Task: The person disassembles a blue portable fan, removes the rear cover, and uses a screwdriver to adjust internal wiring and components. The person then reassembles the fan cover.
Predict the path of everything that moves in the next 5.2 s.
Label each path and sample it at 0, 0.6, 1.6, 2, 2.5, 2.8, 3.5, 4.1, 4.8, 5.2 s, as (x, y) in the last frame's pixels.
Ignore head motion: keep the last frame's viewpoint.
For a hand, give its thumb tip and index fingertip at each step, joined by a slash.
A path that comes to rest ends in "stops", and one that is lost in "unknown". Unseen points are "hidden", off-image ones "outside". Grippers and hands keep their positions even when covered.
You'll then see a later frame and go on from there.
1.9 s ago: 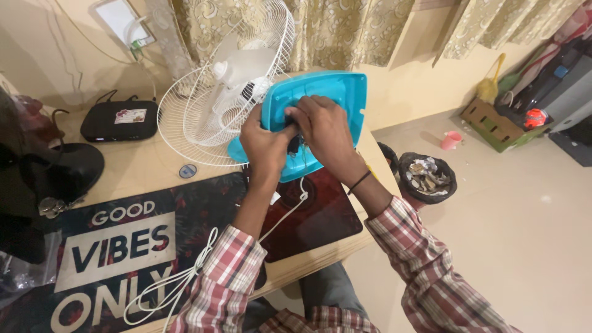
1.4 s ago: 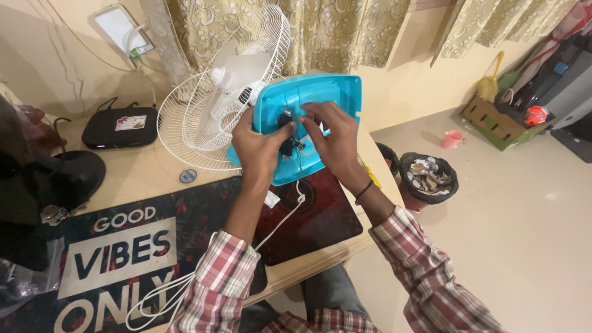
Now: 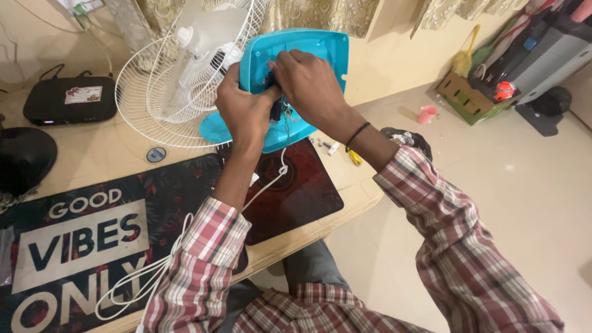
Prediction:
blue table fan with white grille: (259, 63) (259, 63) (263, 71) (264, 74) (266, 72) (267, 73) (269, 74) (262, 71) stops
left hand: (281, 79)/(264, 73) (282, 89)/(265, 74) (283, 89)/(265, 74) (286, 94)/(265, 80) (286, 94)/(266, 80) (286, 95)/(268, 82) (287, 96)/(267, 82) (283, 96)/(264, 81) stops
right hand: (271, 65)/(286, 71) (279, 84)/(280, 75) (337, 153)/(338, 151) (343, 155)/(341, 155) (346, 156)/(344, 153) (334, 156)/(334, 155) (325, 148)/(323, 146) (327, 128)/(329, 127) (319, 131)/(319, 126) (315, 112)/(317, 102)

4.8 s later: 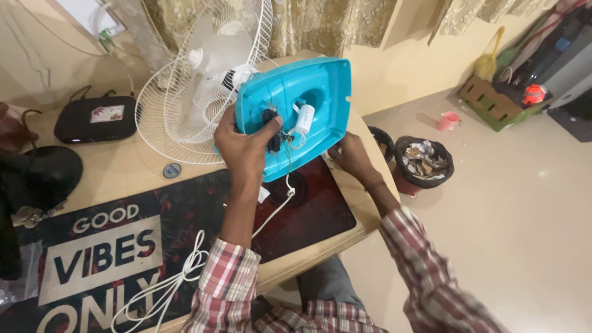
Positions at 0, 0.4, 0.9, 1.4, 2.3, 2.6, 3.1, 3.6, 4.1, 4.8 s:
small metal screw: hidden (311, 128) (280, 112) (278, 113) (277, 113) hidden hidden hidden hidden hidden
right hand: (326, 147)/(326, 143) (317, 134)/(319, 124) (282, 117)/(285, 103) (283, 116)/(284, 101) (282, 116)/(278, 104) (280, 117)/(279, 108) (282, 112)/(291, 113) (287, 122)/(284, 112) (285, 125)/(288, 118) (361, 172)/(368, 163)

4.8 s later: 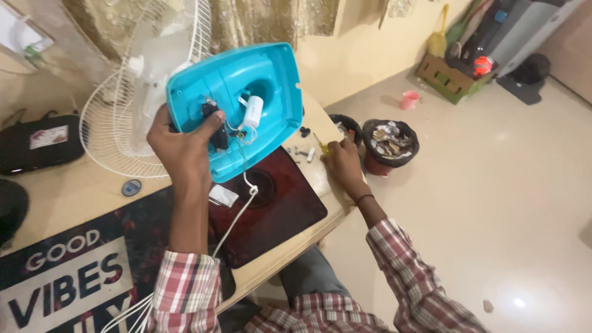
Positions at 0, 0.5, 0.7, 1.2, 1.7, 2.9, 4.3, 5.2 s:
blue table fan with white grille: (204, 91) (192, 100) (201, 104) (203, 103) (207, 101) (218, 97) (220, 98) (205, 98)
yellow-handled screwdriver: (325, 148) (313, 137) (268, 149) (249, 145) (250, 140) (255, 124) (255, 122) (266, 114)
left hand: (223, 114)/(201, 101) (220, 123)/(199, 109) (228, 127)/(206, 117) (228, 130)/(209, 118) (233, 127)/(211, 114) (243, 122)/(223, 111) (248, 123)/(223, 111) (229, 123)/(206, 110)
right hand: (325, 159)/(331, 149) (318, 143)/(309, 129) (272, 145)/(253, 131) (256, 141)/(232, 130) (259, 135)/(240, 135) (273, 144)/(249, 113) (259, 128)/(255, 129) (269, 125)/(265, 111)

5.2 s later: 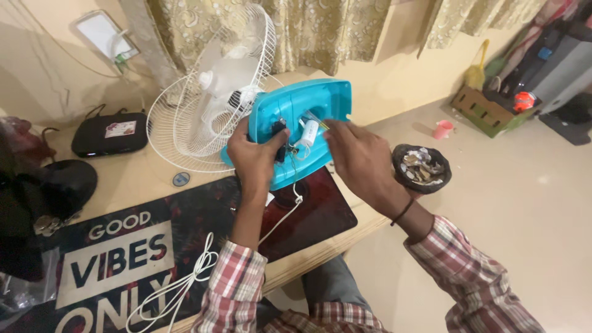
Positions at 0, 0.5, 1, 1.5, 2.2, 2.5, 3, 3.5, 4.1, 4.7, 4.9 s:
yellow-handled screwdriver: (324, 126) (296, 125) (294, 124) (292, 124) (288, 126) (291, 125) (299, 134) (317, 114) (314, 130) stops
right hand: (326, 135)/(324, 122) (308, 131)/(299, 113) (304, 133)/(297, 115) (303, 135)/(296, 117) (312, 134)/(307, 117) (305, 134)/(310, 133) (303, 128)/(300, 144) (330, 126)/(316, 100) (318, 134)/(304, 115) stops

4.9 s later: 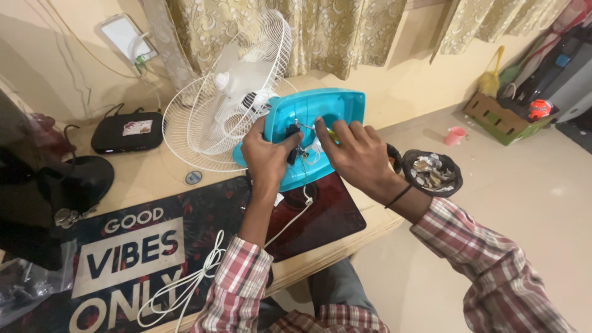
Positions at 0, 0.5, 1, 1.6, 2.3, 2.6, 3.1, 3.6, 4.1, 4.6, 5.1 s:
yellow-handled screwdriver: (329, 132) (327, 133) (307, 133) (310, 133) (317, 144) (321, 152) (325, 132) (320, 138) (318, 137) (316, 138) (312, 136)
right hand: (330, 137)/(319, 118) (332, 141)/(320, 118) (329, 145)/(327, 129) (330, 143)/(334, 141) (319, 139)/(315, 152) (320, 142)/(311, 154) (342, 151)/(332, 126) (325, 154)/(325, 135) (324, 154)/(322, 136) (323, 154)/(321, 135) (335, 153)/(324, 131)

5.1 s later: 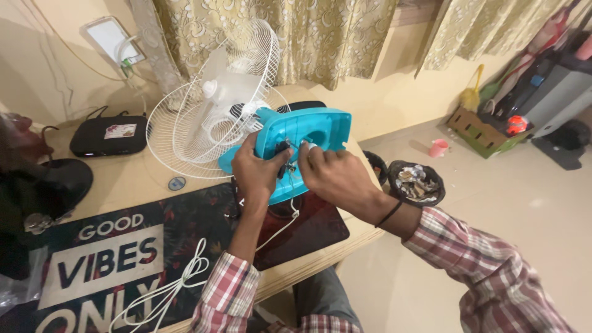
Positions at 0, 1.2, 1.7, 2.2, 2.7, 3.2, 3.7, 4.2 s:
yellow-handled screwdriver: (297, 147) (310, 154) (296, 145) (291, 143) (291, 144) (292, 144) (296, 145) (305, 152)
right hand: (320, 165)/(309, 143) (309, 161)/(300, 160) (312, 162)/(301, 142) (303, 164)/(295, 142) (305, 161)/(297, 141) (316, 160)/(300, 137) (303, 149)/(298, 145) (311, 145)/(298, 151)

